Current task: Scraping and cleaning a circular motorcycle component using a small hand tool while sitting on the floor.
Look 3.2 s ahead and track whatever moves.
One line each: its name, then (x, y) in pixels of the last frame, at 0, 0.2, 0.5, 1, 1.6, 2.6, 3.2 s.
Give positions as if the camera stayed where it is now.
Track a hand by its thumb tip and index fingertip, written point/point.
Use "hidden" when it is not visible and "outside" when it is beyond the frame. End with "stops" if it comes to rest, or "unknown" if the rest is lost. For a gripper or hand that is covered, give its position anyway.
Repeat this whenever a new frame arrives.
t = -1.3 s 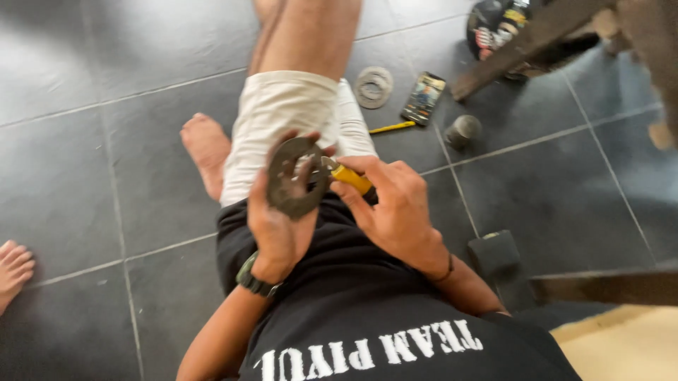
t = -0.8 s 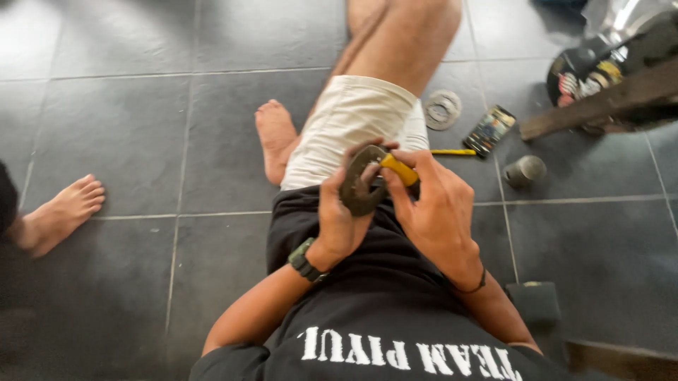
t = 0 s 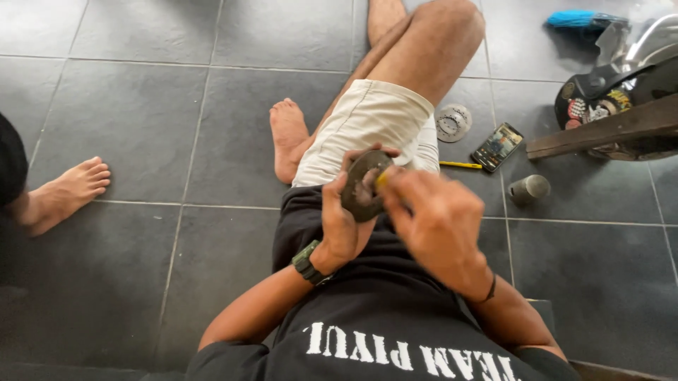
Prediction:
dark circular clutch plate: (367, 185) (369, 186) (367, 185) (365, 186) (366, 188) (373, 188) (400, 119)
yellow-handled utility knife: (388, 182) (397, 170) (379, 187) (375, 192) (386, 176) (394, 178) (410, 119)
left hand: (340, 172)/(373, 148) (342, 170)/(379, 149) (340, 172)/(376, 151) (336, 172)/(375, 149) (340, 174)/(372, 154) (344, 173)/(378, 154) (379, 86)/(421, 81)
right hand: (382, 188)/(386, 182) (387, 177)/(393, 171) (376, 201)/(382, 196) (374, 202)/(379, 197) (384, 186)/(391, 183) (389, 190)/(394, 177) (405, 125)/(412, 121)

